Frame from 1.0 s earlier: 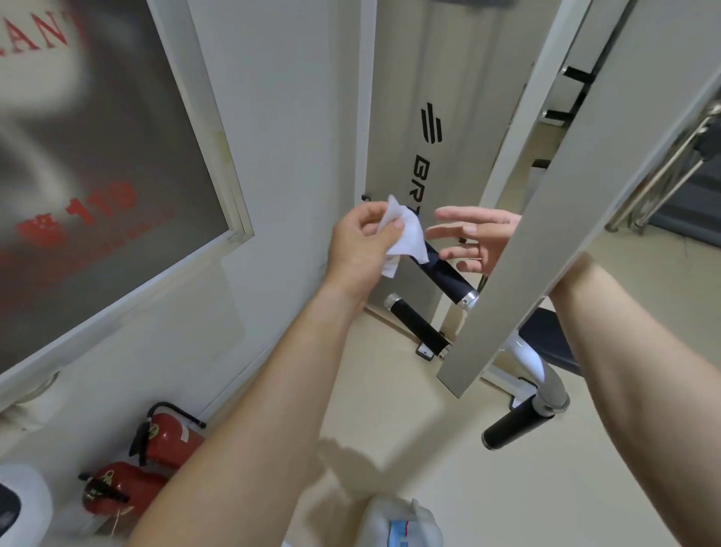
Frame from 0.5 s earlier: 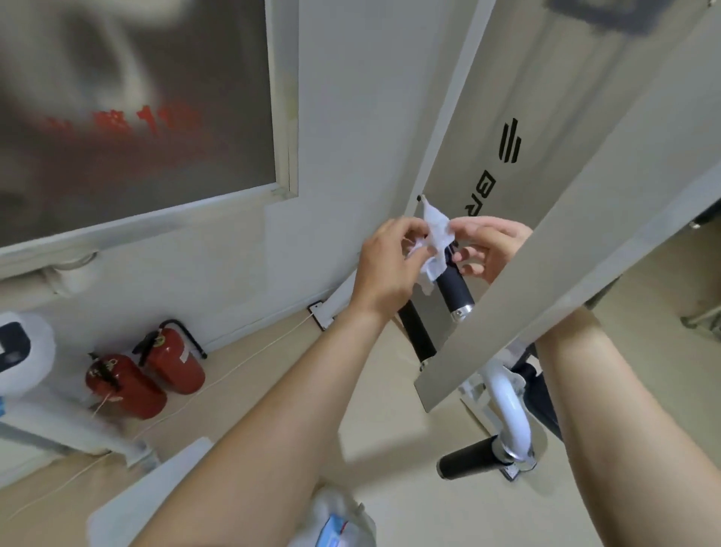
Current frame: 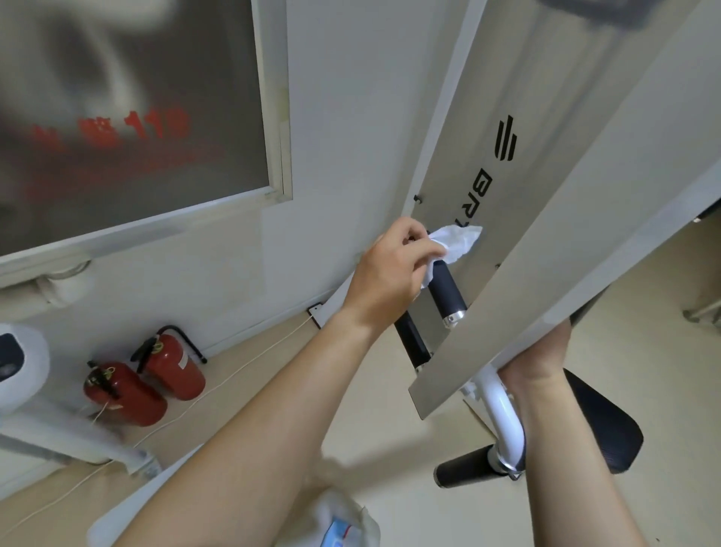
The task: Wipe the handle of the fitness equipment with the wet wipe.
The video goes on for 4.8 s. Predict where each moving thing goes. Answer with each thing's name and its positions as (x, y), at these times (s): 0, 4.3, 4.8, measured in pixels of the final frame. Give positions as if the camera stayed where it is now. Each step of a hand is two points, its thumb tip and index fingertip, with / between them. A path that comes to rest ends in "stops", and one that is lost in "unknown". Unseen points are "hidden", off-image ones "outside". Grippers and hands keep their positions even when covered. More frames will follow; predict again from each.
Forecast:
white wet wipe: (451, 242) (434, 330) (438, 327)
left hand: (423, 257)/(442, 253) (418, 327)/(424, 333) (435, 314)/(435, 345)
right hand: (530, 296)/(518, 299) (520, 292)/(503, 298) (521, 300)/(512, 307)

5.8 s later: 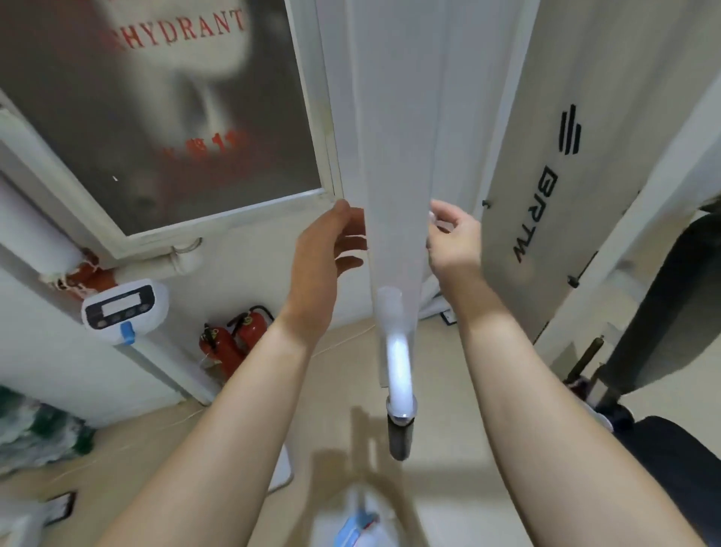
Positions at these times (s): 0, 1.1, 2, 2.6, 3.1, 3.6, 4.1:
white wet wipe: hidden (402, 238) (408, 242) (403, 250) (402, 263) (408, 266) hidden
left hand: (342, 213)/(380, 228) (443, 228)/(387, 227) (452, 231)/(401, 225) (441, 233)/(392, 222) (432, 234)/(380, 232) (436, 238)/(396, 235) (441, 243)/(413, 240)
right hand: (422, 220)/(418, 207) (406, 253)/(400, 257) (396, 224)/(402, 233) (411, 237)/(409, 239) (400, 279)/(406, 272) (416, 281)/(414, 267) (402, 264)/(418, 276)

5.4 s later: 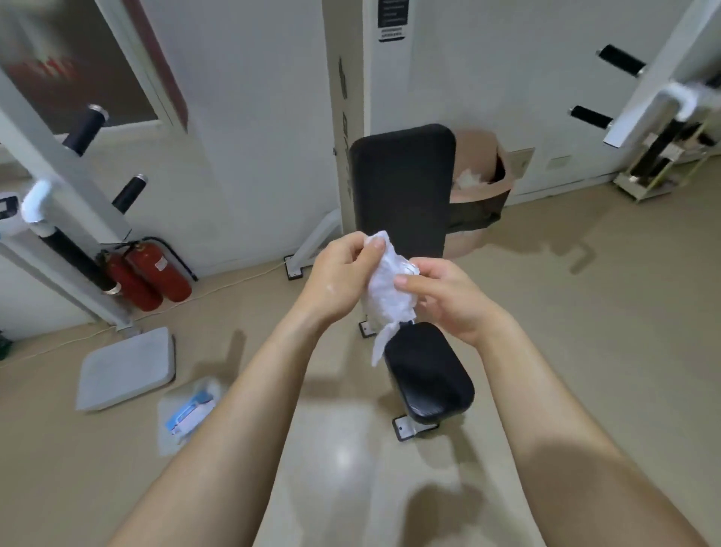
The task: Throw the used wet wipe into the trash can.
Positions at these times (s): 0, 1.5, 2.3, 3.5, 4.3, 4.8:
white wet wipe: (389, 288) (679, 146) (654, 143) (643, 152) (647, 153) (649, 154)
left hand: (382, 237)/(375, 269) (652, 149)/(648, 148) (648, 136)/(645, 136) (684, 95)/(661, 117) (691, 88)/(660, 117) (690, 91)/(657, 122)
right hand: (394, 282)/(394, 292) (719, 135)/(706, 134) (664, 123)/(672, 118) (635, 148)/(653, 142) (641, 140)/(658, 138) (639, 146)/(654, 146)

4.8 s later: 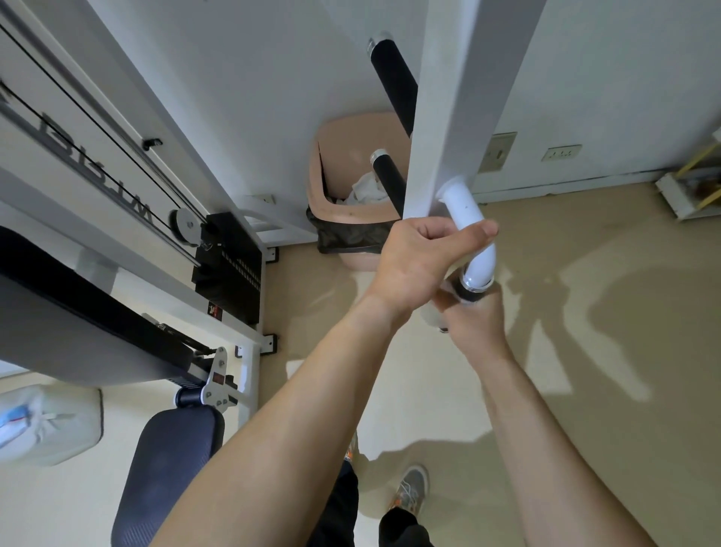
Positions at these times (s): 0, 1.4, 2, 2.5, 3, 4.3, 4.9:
white wet wipe: (435, 316) (329, 288) (307, 203) (389, 186) (389, 184) (411, 195) (410, 199)
left hand: (495, 223)/(459, 253) (317, 268)/(316, 269) (321, 175)/(317, 171) (433, 133)/(418, 119) (377, 143)/(373, 161) (426, 160)/(410, 169) (424, 163)/(412, 173)
right hand: (431, 287)/(446, 302) (327, 251)/(323, 266) (301, 219)/(332, 191) (369, 203)/(378, 201) (361, 220)/(369, 205) (426, 117)/(495, 134) (424, 117)/(496, 141)

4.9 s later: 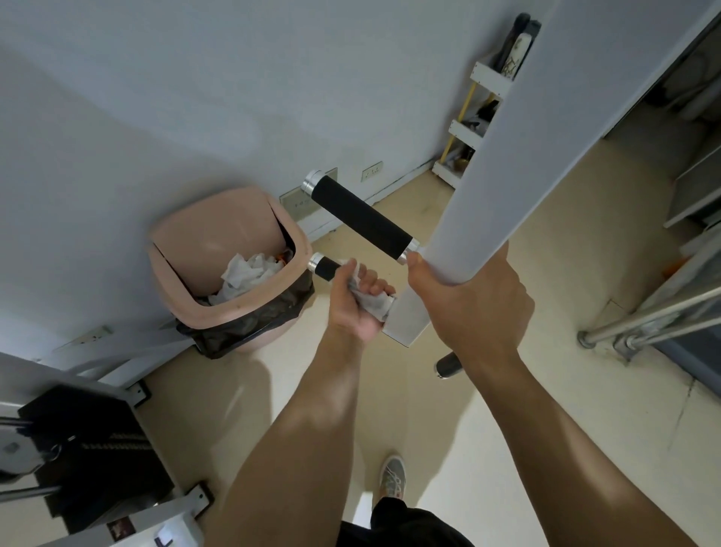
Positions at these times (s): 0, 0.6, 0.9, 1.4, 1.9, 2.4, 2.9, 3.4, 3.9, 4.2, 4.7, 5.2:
white wet wipe: (372, 300) (356, 298) (362, 287) (376, 294) (384, 290) (382, 287) (336, 265) (351, 282) (345, 287) (311, 297) (370, 160) (329, 212)
left hand: (363, 261)/(364, 277) (336, 258)/(354, 282) (364, 256)/(359, 268) (379, 261)/(383, 276) (394, 261)/(392, 273) (388, 263)/(377, 272) (342, 247)/(335, 250) (343, 255)/(347, 264) (322, 272)/(322, 290) (324, 232)/(312, 256) (380, 83)/(374, 126) (300, 219)/(275, 208)
right hand: (407, 252)/(467, 248) (406, 258)/(467, 252) (407, 256)/(469, 255) (411, 251)/(470, 246) (412, 247)/(473, 242) (413, 244)/(474, 242) (412, 250)/(470, 247) (410, 253)/(470, 263) (413, 250)/(468, 248) (520, 242)/(497, 216) (395, 151)/(381, 150) (343, 171)/(332, 169)

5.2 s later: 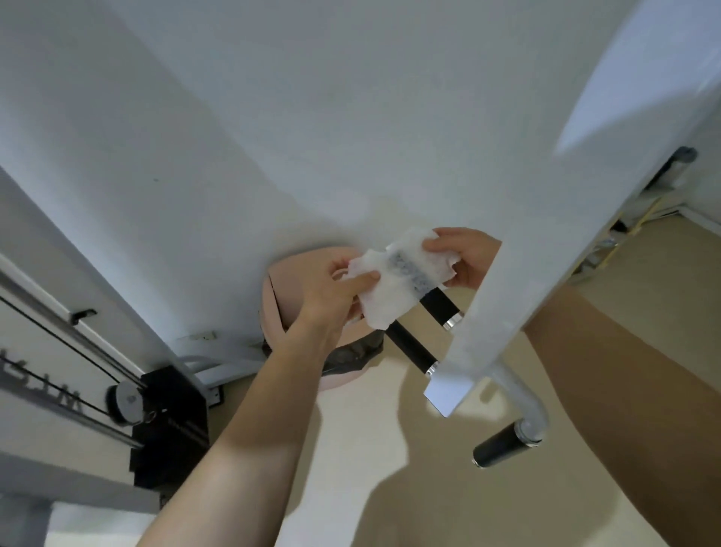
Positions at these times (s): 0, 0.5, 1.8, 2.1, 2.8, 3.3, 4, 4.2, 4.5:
white wet wipe: (400, 276) (409, 274) (429, 297) (425, 298) (452, 316) (439, 310) (410, 295) (419, 289) (418, 273)
left hand: (376, 277)/(361, 265) (386, 272)/(384, 274) (447, 271)/(449, 278) (445, 278)/(460, 290) (475, 295)/(470, 296) (459, 296)/(446, 304) (410, 204)/(415, 251) (445, 229)/(437, 255) (397, 273)/(387, 260)
right hand: (416, 248)/(411, 245) (461, 257)/(450, 263) (534, 292)/(512, 309) (519, 285)/(504, 302) (534, 280)/(507, 296) (523, 288)/(506, 305) (429, 248)/(427, 256) (443, 258)/(435, 256) (445, 245)/(435, 245)

